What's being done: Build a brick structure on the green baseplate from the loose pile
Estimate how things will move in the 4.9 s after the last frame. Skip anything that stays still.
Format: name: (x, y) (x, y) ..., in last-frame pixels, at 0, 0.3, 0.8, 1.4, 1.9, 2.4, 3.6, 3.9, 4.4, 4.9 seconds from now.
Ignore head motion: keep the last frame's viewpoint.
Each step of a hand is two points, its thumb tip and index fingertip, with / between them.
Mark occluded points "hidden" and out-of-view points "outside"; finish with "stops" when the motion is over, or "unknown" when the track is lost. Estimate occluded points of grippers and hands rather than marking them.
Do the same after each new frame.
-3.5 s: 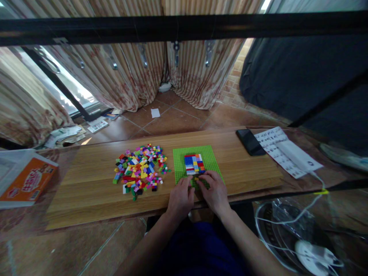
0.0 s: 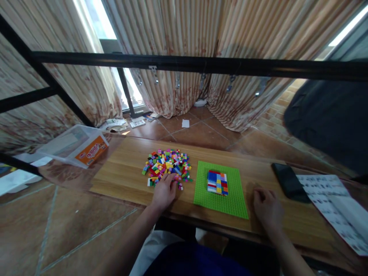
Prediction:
small purple brick: hidden hidden hidden (178, 164) (181, 173) (193, 192) (172, 184) (170, 182) (174, 189) (172, 179)
left hand: (175, 181)/(178, 176) (177, 172)/(179, 166) (178, 169)/(183, 165) (179, 167)/(181, 165) (187, 176)/(186, 169) (198, 197)/(198, 190) (172, 181)/(170, 179) (172, 182)/(170, 180) (176, 188)/(175, 187) (172, 180)/(173, 177)
right hand: (256, 192)/(255, 191) (256, 192)/(255, 191) (256, 192)/(256, 191) (257, 192)/(255, 191) (259, 187)/(257, 187) (197, 194)/(195, 192) (183, 181)/(181, 181) (177, 174)/(173, 172) (175, 185)/(174, 189) (180, 177)/(178, 176)

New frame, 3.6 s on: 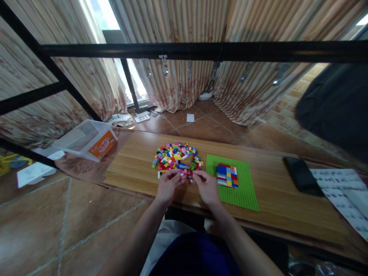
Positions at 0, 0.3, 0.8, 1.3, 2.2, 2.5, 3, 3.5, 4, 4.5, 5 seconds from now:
small purple brick: (182, 176) (181, 174) (184, 180) (181, 171) (168, 162) (172, 163) (173, 167) (173, 168) (173, 169) stops
small pink brick: hidden hidden hidden hidden (180, 153) (179, 162) (181, 167) stops
left hand: (182, 173)/(180, 171) (182, 174)/(180, 172) (187, 180)/(185, 178) (182, 172)/(182, 170) (172, 161)/(171, 157) (179, 164)/(179, 160) (181, 172)/(181, 166) (182, 171)/(182, 167) (182, 170)/(180, 169) (182, 172)/(179, 169) (184, 172)/(182, 169)
right hand: (193, 173)/(191, 173) (186, 166)/(182, 165) (185, 177)/(184, 181) (190, 169)/(188, 168) (181, 153)/(178, 151) (181, 165)/(178, 158) (180, 172)/(179, 166) stops

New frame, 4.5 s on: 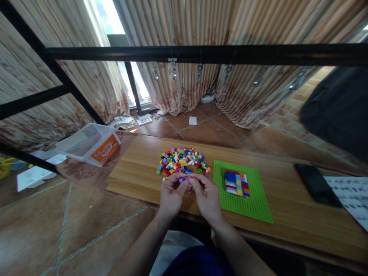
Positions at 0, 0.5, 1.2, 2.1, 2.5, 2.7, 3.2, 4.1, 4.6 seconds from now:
small purple brick: (182, 180) (184, 180) (176, 182) (188, 186) (198, 188) (202, 191) (208, 195) (208, 198) (210, 202)
small pink brick: (188, 179) (190, 179) (199, 167) hidden hidden hidden hidden hidden hidden
left hand: (192, 181)/(188, 178) (195, 182)/(192, 178) (179, 181)/(178, 176) (195, 189)/(193, 182) (195, 187)/(192, 183) (196, 190)/(193, 186) (194, 189)/(194, 183) (210, 203)/(209, 193) (214, 205)/(212, 206)
right hand: (191, 178)/(187, 178) (192, 180)/(189, 177) (202, 168)/(198, 168) (191, 186)/(190, 187) (201, 189)/(200, 185) (206, 193)/(204, 186) (213, 195)/(210, 187) (215, 200)/(209, 199) (216, 201)/(213, 204)

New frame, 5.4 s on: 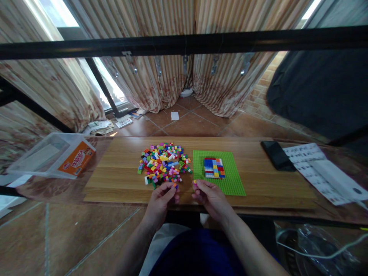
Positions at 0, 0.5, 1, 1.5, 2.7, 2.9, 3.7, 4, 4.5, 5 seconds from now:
small purple brick: (177, 187) (171, 188) (171, 187) (176, 195) (170, 176) hidden hidden hidden hidden hidden
white and yellow brick piece: hidden hidden hidden hidden hidden hidden hidden (149, 160) (173, 177) (175, 182)
left hand: (178, 188)/(176, 187) (173, 188)/(172, 188) (175, 189)/(174, 186) (182, 196)/(179, 197) (171, 177)/(169, 172) (169, 178)/(168, 173) (153, 166)/(157, 163) (152, 165)/(155, 161) (179, 180)/(178, 174) (181, 181)/(181, 185)
right hand: (197, 181)/(195, 185) (185, 179)/(184, 181) (182, 179)/(179, 180) (179, 193)/(177, 195) (183, 175)/(182, 176) (184, 177)/(182, 178) (185, 181)/(181, 181) (184, 180)/(182, 180) (180, 175)/(178, 176) (181, 178)/(178, 182)

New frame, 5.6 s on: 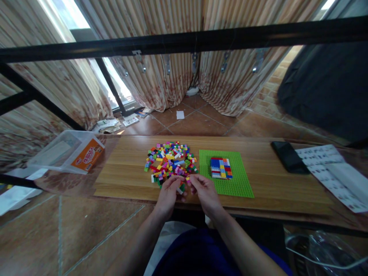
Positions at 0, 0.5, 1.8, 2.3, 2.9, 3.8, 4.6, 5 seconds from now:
white and yellow brick piece: (179, 187) hidden hidden hidden (181, 178) (180, 178) (182, 181) (179, 181)
small green brick: (182, 188) hidden hidden hidden (185, 181) (186, 183) (188, 186) (192, 180)
left hand: (183, 178)/(185, 181) (189, 182)/(187, 192) (173, 165)/(174, 168) (175, 167)/(179, 163) (184, 180)/(184, 180) (185, 180)/(183, 179) (188, 183)/(186, 182) (184, 183)/(182, 182)
right hand: (190, 175)/(188, 181) (187, 179)/(184, 182) (187, 169)/(185, 166) (178, 181)/(177, 176) (183, 183)/(183, 179) (191, 177)/(188, 181) (186, 179)/(190, 180) (194, 174)/(195, 174)

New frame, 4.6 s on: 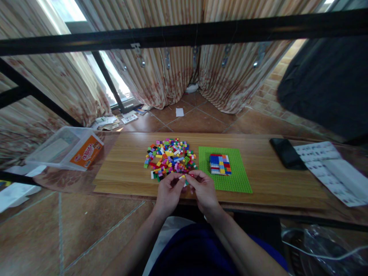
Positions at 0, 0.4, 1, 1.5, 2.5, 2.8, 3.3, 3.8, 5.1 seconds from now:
white and yellow brick piece: (182, 177) (179, 177) (182, 177) (181, 177) (173, 164) (163, 161) (169, 159) (172, 156) (172, 169)
left hand: (188, 179)/(186, 178) (184, 179)/(181, 178) (187, 180)/(187, 176) (186, 180)/(185, 175) (175, 166)/(173, 163) (168, 162)/(166, 160) (168, 157)/(170, 160) (171, 158)/(172, 156) (174, 170)/(175, 171)
right hand: (186, 175)/(189, 176) (194, 170)/(195, 170) (185, 176)/(186, 176) (185, 175)/(186, 173) (182, 159)/(181, 158) (183, 151)/(182, 150) (179, 157)/(173, 157) (173, 157)/(170, 160) (174, 169)/(175, 176)

